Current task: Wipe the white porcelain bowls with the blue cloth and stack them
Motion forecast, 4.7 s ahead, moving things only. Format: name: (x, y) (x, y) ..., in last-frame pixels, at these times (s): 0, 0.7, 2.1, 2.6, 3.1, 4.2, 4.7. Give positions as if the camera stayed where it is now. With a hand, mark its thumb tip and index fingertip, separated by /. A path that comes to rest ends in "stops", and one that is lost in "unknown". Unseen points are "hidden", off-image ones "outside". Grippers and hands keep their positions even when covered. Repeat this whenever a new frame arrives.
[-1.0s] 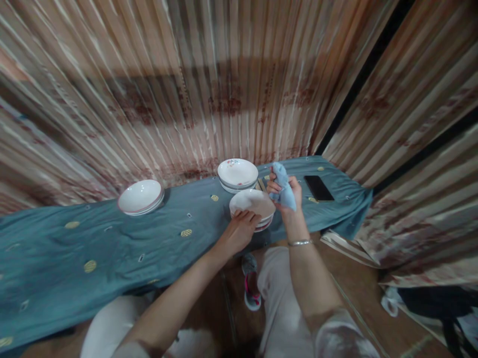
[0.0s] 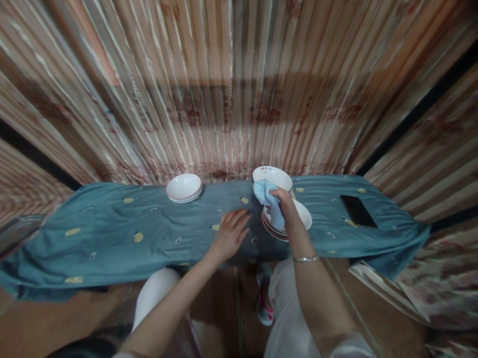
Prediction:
light blue cloth: (268, 205) (224, 206) (208, 206) (208, 206) (208, 217) (224, 211) (206, 218)
red-rimmed white bowl with flower print: (184, 186) (182, 187) (200, 208) (204, 210) (202, 209) (211, 208) (199, 210)
left hand: (247, 228)/(251, 216) (186, 199)/(189, 197) (196, 205)/(204, 206) (200, 209)/(200, 216) (199, 207)/(200, 209) (198, 213)/(200, 214) (198, 209)/(198, 211)

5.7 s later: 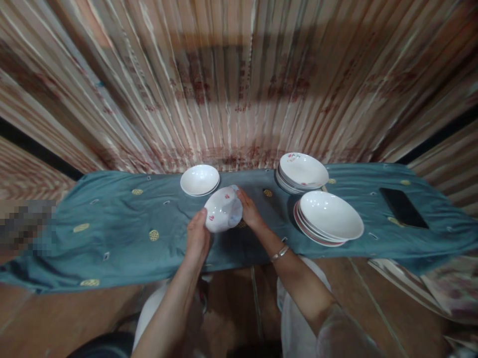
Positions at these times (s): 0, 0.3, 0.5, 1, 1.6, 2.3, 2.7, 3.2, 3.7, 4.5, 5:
light blue cloth: (236, 212) (236, 211) (230, 216) (223, 223) (240, 212) (242, 209) (237, 214) (223, 223) (225, 220) (229, 217) (233, 215)
red-rimmed white bowl with flower print: (223, 209) (223, 209) (221, 211) (218, 212) (222, 209) (231, 207) (228, 210) (219, 211) (225, 209) (215, 203) (210, 201)
left hand: (208, 207)/(212, 206) (208, 208)/(210, 208) (211, 209)/(212, 209) (212, 209)/(213, 209) (207, 208)/(209, 208) (223, 213)/(221, 205) (224, 211)/(222, 210) (221, 212)/(218, 209) (215, 209)/(214, 208) (203, 200)/(207, 194) (201, 201)/(202, 195)
right hand: (237, 190)/(230, 187) (240, 191)/(232, 190) (233, 194)/(228, 184) (224, 200)/(221, 186) (240, 195)/(232, 197) (244, 188)/(237, 183) (235, 194)/(229, 180) (223, 206)/(220, 189) unknown

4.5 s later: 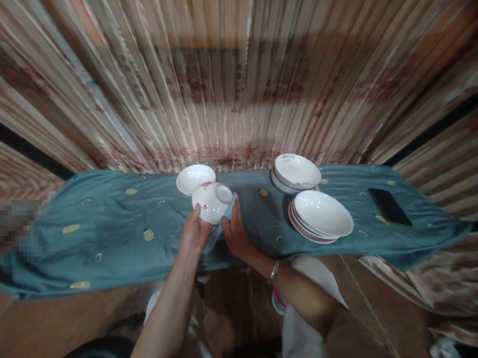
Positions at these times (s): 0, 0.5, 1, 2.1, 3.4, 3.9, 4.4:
light blue cloth: (226, 216) (229, 214) (227, 204) (225, 218) hidden hidden (256, 234)
red-rimmed white bowl with flower print: (212, 202) (207, 200) (212, 202) (228, 205) (240, 198) (236, 208) (232, 215)
left hand: (200, 199)/(204, 193) (197, 200)/(199, 194) (203, 201)/(206, 197) (220, 211)/(224, 211) (239, 206)/(238, 212) (241, 216)/(241, 219) (238, 233)/(242, 234)
right hand: (224, 218)/(233, 200) (235, 209)/(230, 193) (232, 219)/(220, 205) (222, 209)/(220, 190) unknown

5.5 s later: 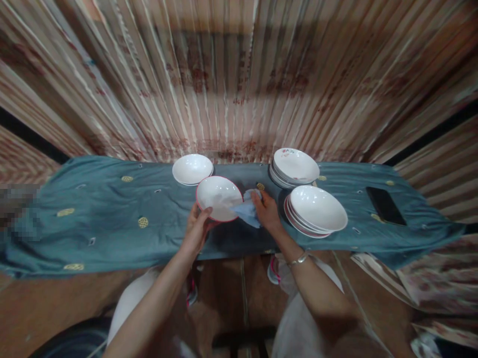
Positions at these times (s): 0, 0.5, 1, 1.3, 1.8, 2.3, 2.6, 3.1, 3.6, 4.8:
light blue cloth: (248, 208) (229, 211) (230, 206) (236, 200) (232, 210) (229, 204) (236, 201) (230, 216) (235, 197) (246, 226)
red-rimmed white bowl with flower print: (220, 199) (227, 202) (247, 216) (242, 216) (230, 207) (241, 212) (235, 209) (232, 206) (242, 212) (227, 193)
left hand: (213, 207)/(208, 197) (220, 209)/(209, 194) (228, 211)/(231, 206) (230, 215)/(229, 205) (225, 213)/(213, 198) (232, 216)/(223, 200) (230, 216)/(218, 199) (225, 213)/(214, 197) (235, 217)/(226, 200) (219, 203)/(204, 185)
right hand: (253, 193)/(250, 197) (233, 219)/(222, 212) (231, 214)/(223, 210) (240, 204)/(234, 201) (235, 220)/(228, 221) (230, 210)/(224, 202) (240, 208)/(233, 201) (226, 222)/(219, 219) (236, 198)/(231, 192) (245, 212)/(241, 223)

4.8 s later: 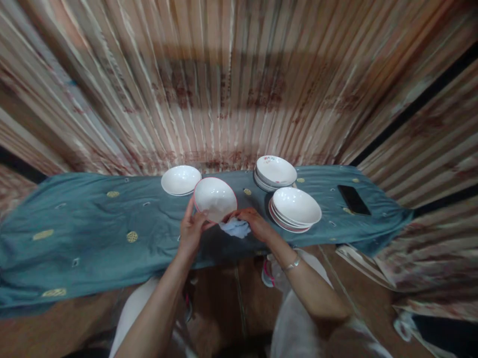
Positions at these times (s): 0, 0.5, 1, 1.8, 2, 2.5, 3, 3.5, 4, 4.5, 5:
light blue cloth: (235, 228) (289, 239) (321, 224) (319, 226) (333, 232) (219, 233) (196, 209) (191, 202) (214, 234) (237, 227) (224, 220)
red-rimmed white bowl with flower print: (216, 200) (263, 198) (303, 195) (297, 202) (301, 204) stops
white porcelain bowl: (181, 179) (181, 179) (181, 179) (181, 179) (181, 179) (181, 179) (181, 179) (180, 181) (206, 198) (225, 217) (225, 216)
left hand: (209, 210)/(194, 195) (250, 210)/(241, 191) (288, 201)/(279, 186) (285, 209)/(270, 197) (268, 211)/(253, 199) (194, 209)/(192, 204) unknown
right hand: (234, 216)/(230, 226) (291, 214)/(280, 204) (324, 209)/(314, 200) (314, 210)/(308, 210) (330, 212)/(328, 203) (216, 218)/(211, 213) (190, 197)/(191, 196) (183, 189)/(189, 189) (210, 222)/(211, 210) (239, 204)/(237, 199) (230, 228)/(224, 219)

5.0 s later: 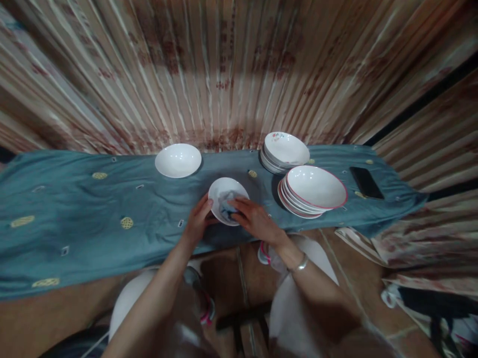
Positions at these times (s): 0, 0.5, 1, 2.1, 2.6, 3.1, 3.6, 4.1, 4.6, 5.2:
light blue cloth: (228, 205) (215, 193) (235, 185) (238, 196) (231, 216) (219, 199) (230, 188) (240, 195) (230, 192) (230, 207)
white porcelain bowl: (229, 201) (228, 200) (228, 200) (230, 201) (231, 202) (232, 200) (233, 204) (233, 204) (230, 210) (217, 194)
left hand: (213, 201)/(215, 193) (210, 197)/(212, 191) (214, 200)/(213, 190) (217, 200)/(215, 189) (216, 198)/(216, 190) (216, 197)/(218, 189) (226, 203)/(221, 190) (226, 210)/(211, 191) (221, 207)/(221, 203) (214, 204)/(201, 189)
right hand: (235, 214)/(228, 204) (217, 207)/(207, 196) (238, 197)/(232, 190) (238, 204)/(233, 203) (231, 219)/(228, 222) (221, 203)/(217, 195) (239, 186)/(233, 176) (249, 191)/(244, 186) (236, 188)/(229, 179) (238, 204)/(235, 204)

